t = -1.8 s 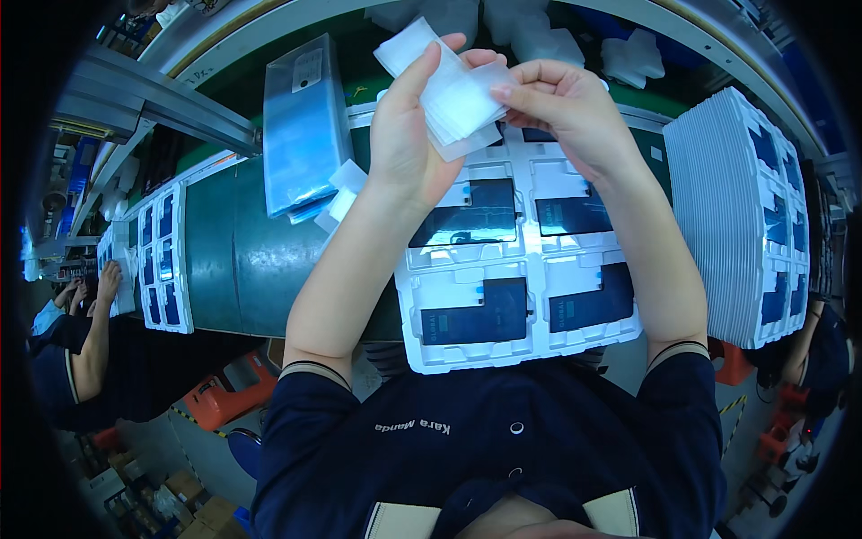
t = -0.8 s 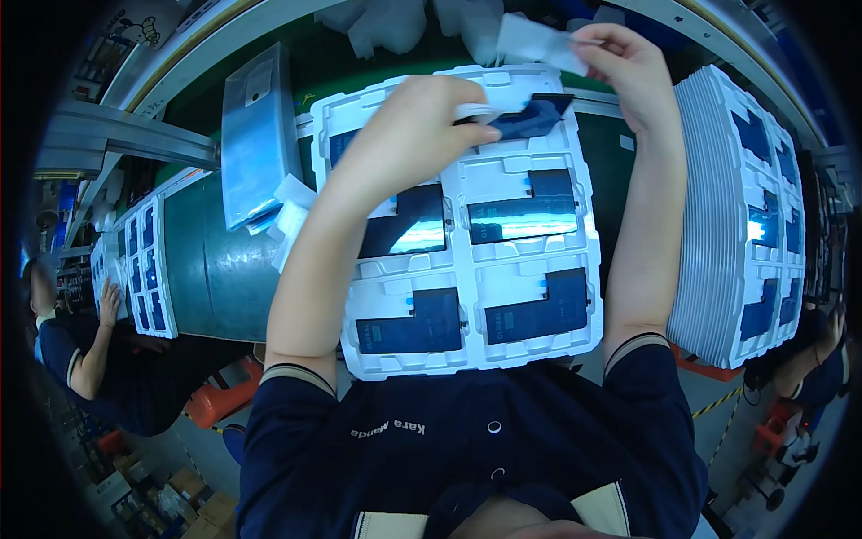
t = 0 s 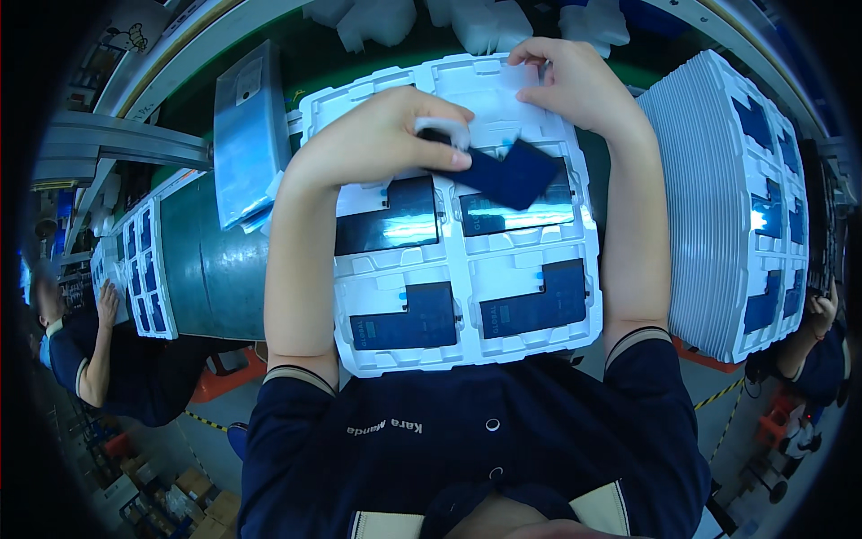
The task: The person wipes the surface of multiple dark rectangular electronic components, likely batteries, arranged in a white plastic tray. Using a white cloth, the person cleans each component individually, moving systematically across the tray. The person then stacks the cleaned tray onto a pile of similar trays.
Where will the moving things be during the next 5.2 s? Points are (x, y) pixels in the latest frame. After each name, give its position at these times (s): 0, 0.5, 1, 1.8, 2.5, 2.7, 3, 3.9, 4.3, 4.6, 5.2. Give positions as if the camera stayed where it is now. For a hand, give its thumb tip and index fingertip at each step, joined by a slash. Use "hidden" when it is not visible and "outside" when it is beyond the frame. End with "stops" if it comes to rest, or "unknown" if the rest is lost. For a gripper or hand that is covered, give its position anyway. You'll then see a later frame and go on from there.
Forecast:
thin bunch of white foam sheets: (444, 129) (464, 94) (441, 133) (470, 221) (464, 300) (469, 270) (470, 265) (468, 203) (455, 291) (436, 298) (435, 298)
white foam sheet: hidden hidden (470, 148) (537, 128) (505, 200) (506, 198) (507, 196) hidden hidden hidden hidden
white foam sheet: hidden hidden hidden hidden hidden hidden hidden hidden (479, 313) (480, 316) (554, 272)
dark L-shaped battery: (501, 175) (509, 105) (498, 115) stops
dark L-shaped battery: (523, 213) (523, 213) (523, 213) (523, 213) (529, 314) (531, 301) (537, 291) (525, 203) stops
left hand: (462, 163)/(458, 145) (485, 108)/(468, 81) (408, 74)/(451, 63) (481, 218)/(467, 185) (468, 308)/(463, 295) (480, 296)/(474, 282) (488, 291)/(481, 274) (492, 213)/(490, 179) (431, 234)/(474, 185) (417, 251)/(458, 199) (457, 285)/(477, 257)
right hand: (524, 88)/(518, 66) (528, 77)/(529, 60) (492, 158)/(497, 137) (579, 148)/(576, 132) (534, 189)/(534, 178) (535, 191)/(535, 177) (539, 190)/(541, 176) (550, 174)/(560, 133) (506, 313)/(522, 257) (531, 298)/(532, 280) (596, 278)/(604, 257)

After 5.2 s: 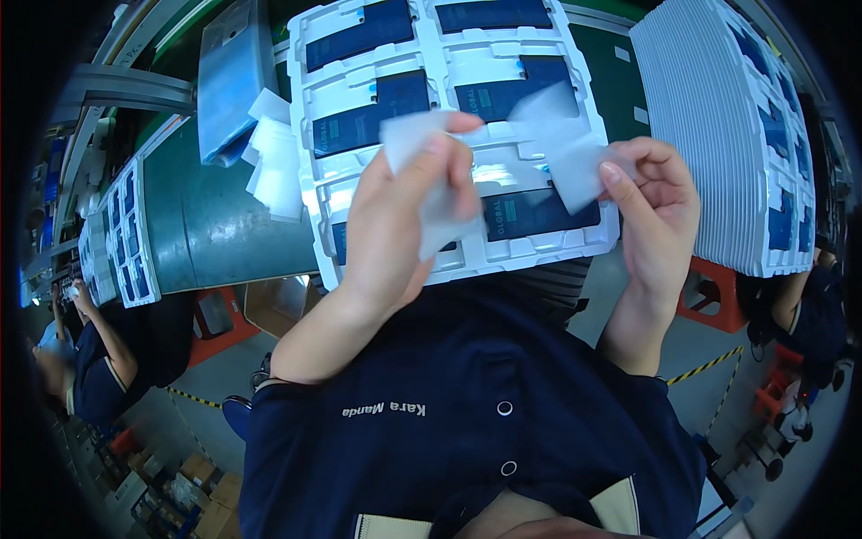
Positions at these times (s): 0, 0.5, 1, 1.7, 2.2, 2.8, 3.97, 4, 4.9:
white plastic tray of batteries: (788, 132) (788, 132) (788, 132) (788, 132) (788, 132) (788, 132) (806, 126) (803, 121) (425, 117)
thin bunch of white foam sheets: (431, 182) (510, 232) (487, 333) (483, 268) (507, 220) (513, 273) (207, 313) (194, 305) (309, 214)
white foam sheet: (566, 146) (638, 136) (526, 209) (527, 199) hidden hidden hidden hidden hidden
dark L-shaped battery: (539, 213) (561, 203) (556, 312) (560, 253) (560, 201) (551, 205) (551, 205) (551, 205) hidden
dark L-shaped battery: (780, 225) (780, 225) (780, 225) (780, 225) (780, 225) (780, 225) hidden hidden (406, 233)
dark L-shaped battery: (773, 127) (773, 127) (773, 127) (773, 127) (773, 127) (773, 127) hidden hidden (372, 113)
dark L-shaped battery: (749, 46) (749, 46) (749, 46) (749, 46) hidden hidden hidden hidden (323, 38)
dark L-shaped battery: (787, 88) (787, 88) (787, 88) (787, 88) (787, 88) hidden hidden hidden outside
left hand: (457, 158)/(477, 140) (505, 235)/(493, 215) (498, 328)/(476, 316) (502, 266)/(493, 248) (501, 223)/(507, 195) (540, 280)/(569, 249) (117, 322)/(162, 313) (116, 313)/(159, 272) (327, 214)/(291, 166)
right hand: (611, 169)/(616, 147) (657, 172)/(670, 146) (565, 201)/(564, 179) (653, 195)/(672, 153) (811, 301)/(805, 282) (825, 297)/(821, 275) (834, 258)/(829, 243) (835, 256)/(830, 240) (497, 259)/(485, 215)

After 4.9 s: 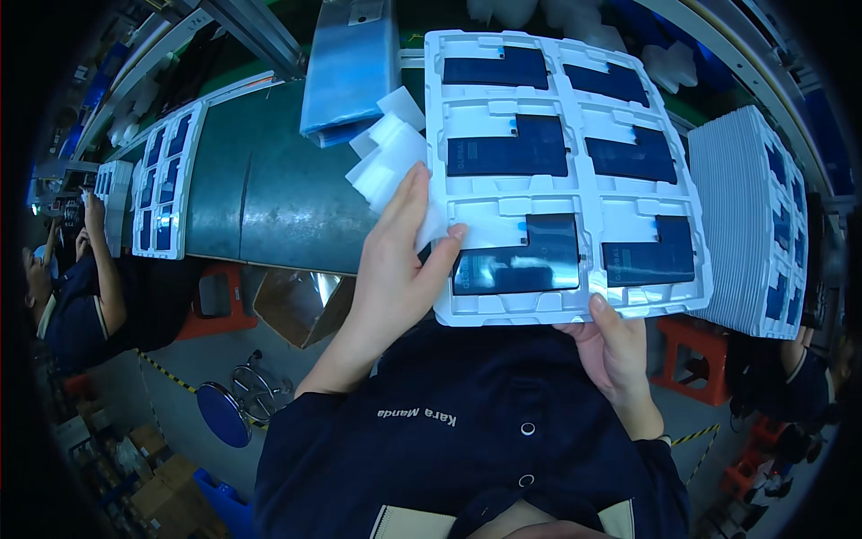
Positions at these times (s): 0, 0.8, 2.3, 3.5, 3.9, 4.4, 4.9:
thin bunch of white foam sheets: (431, 222) (430, 246) (456, 279) (436, 301) (460, 267) (427, 193) hidden
white foam sheet: hidden (459, 260) (578, 193) (506, 251) hidden hidden hidden
white foam sheet: hidden hidden hidden hidden hidden (453, 199) (505, 140)
dark L-shaped battery: (519, 264) (511, 265) (524, 258) (515, 310) (522, 258) (510, 258) (510, 258)
dark L-shaped battery: (496, 70) (511, 79) stops
left hand: (451, 227)/(423, 171) (403, 202)/(438, 147) (464, 289)/(461, 264) (463, 314)/(456, 300) (477, 284)/(479, 248) (423, 165)/(436, 108) (441, 132)/(444, 108)
right hand: (594, 300)/(584, 263) (486, 272)/(502, 227) (601, 216)/(609, 196) (568, 244)/(569, 205) (553, 265)/(558, 223) (490, 246)/(489, 187) (544, 129)/(536, 119)

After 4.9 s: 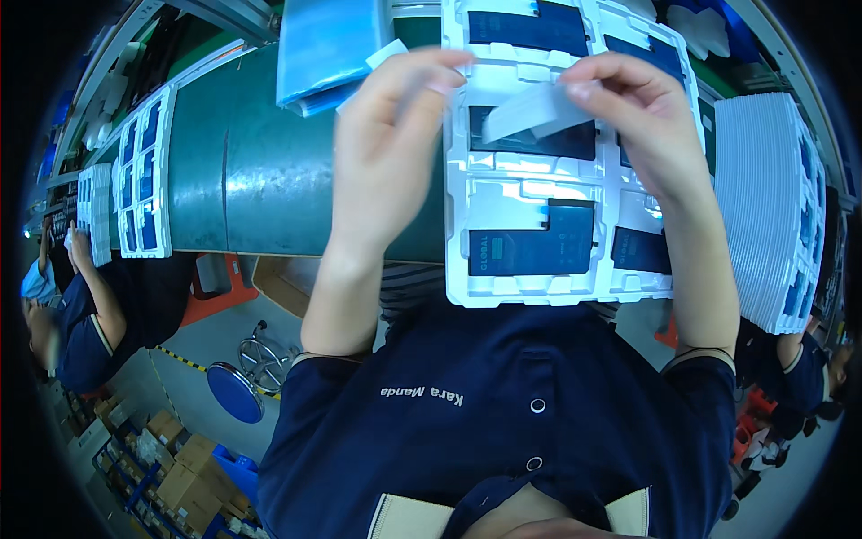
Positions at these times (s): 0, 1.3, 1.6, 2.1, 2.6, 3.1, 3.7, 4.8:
white foam sheet: hidden hidden hidden hidden hidden (485, 58) (546, 2) (540, 31)
dark L-shaped battery: (533, 136) (524, 233) (524, 239) (538, 184) (554, 131) (539, 132) stops
dark L-shaped battery: (528, 28) (528, 28) (528, 28) (528, 28) (528, 28) (528, 28) (528, 28) (517, 116)
left hand: (452, 97)/(453, 65) (488, 246)/(486, 221) (487, 244)/(485, 222) (498, 191)/(490, 177) (510, 144)/(510, 107) outside (504, 16)/outside (469, 103)/(477, 89)
right hand: (578, 96)/(568, 82) (552, 113)/(544, 93) (542, 121)/(534, 97) (589, 111)/(583, 46) (585, 90)/(577, 88) (523, 60)/(505, 53) (588, 6)/outside (542, 28)/(544, 17)

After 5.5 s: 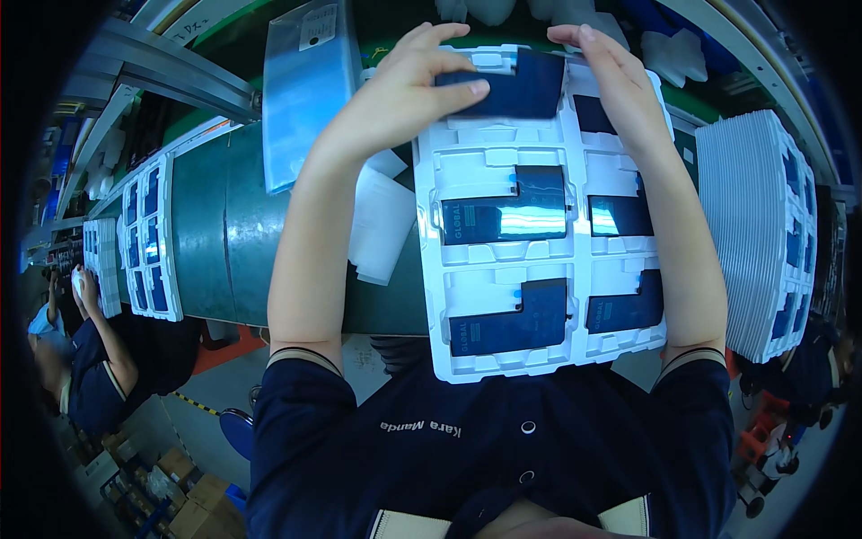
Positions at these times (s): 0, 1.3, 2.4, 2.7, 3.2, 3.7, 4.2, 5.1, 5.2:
thick bunch of white foam sheets: (381, 218) (375, 202) (485, 204) (574, 153) (550, 108) (653, 77) (628, 67) (604, 89) (594, 94)
dark L-shaped battery: (506, 90) (502, 112) stops
left hand: (479, 96)/(470, 84) (400, 226)/(384, 183) (414, 325)/(310, 63) (572, 311)/(338, 74) (584, 83)/outside (682, 74)/outside (618, 20)/(588, 7) (556, 23)/(564, 31) (559, 28)/(555, 26)
right hand: (563, 57)/(551, 38) (507, 173)/(507, 30) (506, 125)/(466, 119) (595, 73)/(521, 69) (594, 72)/(532, 50) (701, 55)/(645, 28) (630, 72)/(616, 57) (642, 64)/(632, 52) (654, 58)/(644, 48)

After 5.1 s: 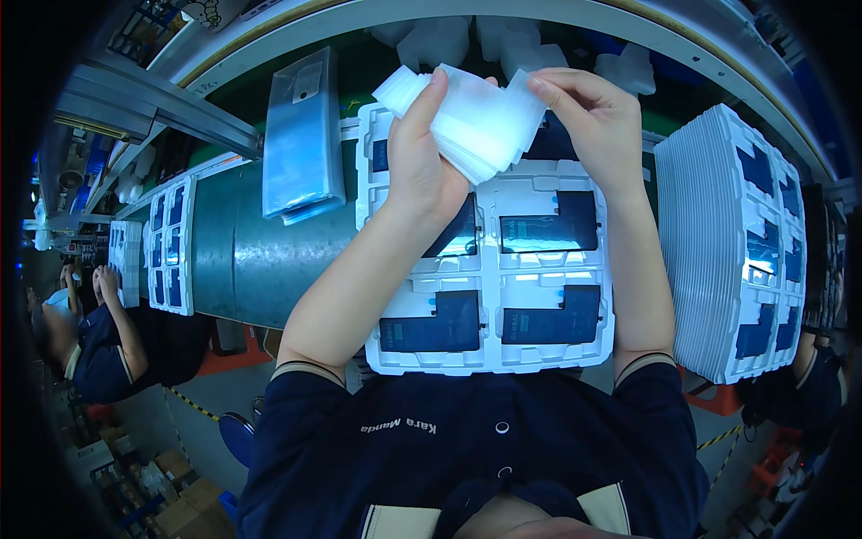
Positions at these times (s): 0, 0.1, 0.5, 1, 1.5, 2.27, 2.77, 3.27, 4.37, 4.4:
thick bunch of white foam sheets: (466, 121) (457, 127) (520, 144) (477, 190) (501, 169) (477, 93) (499, 138) (485, 131) (493, 152) (499, 156)
white foam sheet: (501, 108) (506, 94) (577, 90) (541, 136) (535, 135) hidden hidden hidden hidden hidden
dark L-shaped battery: (550, 140) (550, 140) (550, 140) (540, 240) (547, 205) (538, 141) (549, 136) (549, 136) hidden hidden
left hand: (439, 74)/(463, 75) (444, 77)/(454, 74) (509, 160)/(493, 135) (486, 212)/(489, 197) (512, 192)/(508, 177) (508, 115)/(498, 102) (504, 146)/(508, 124) (477, 113)/(494, 64) (510, 108)/(503, 92) (512, 118)/(505, 103)
right hand: (540, 87)/(537, 78) (552, 79)/(549, 71) (610, 92)/(607, 80) (568, 130)/(568, 121) (560, 130)/(559, 118) (571, 127)/(568, 104) (589, 257)/(586, 240) (757, 511)/(740, 517) (714, 362)/(724, 330) (695, 270)/(701, 220)

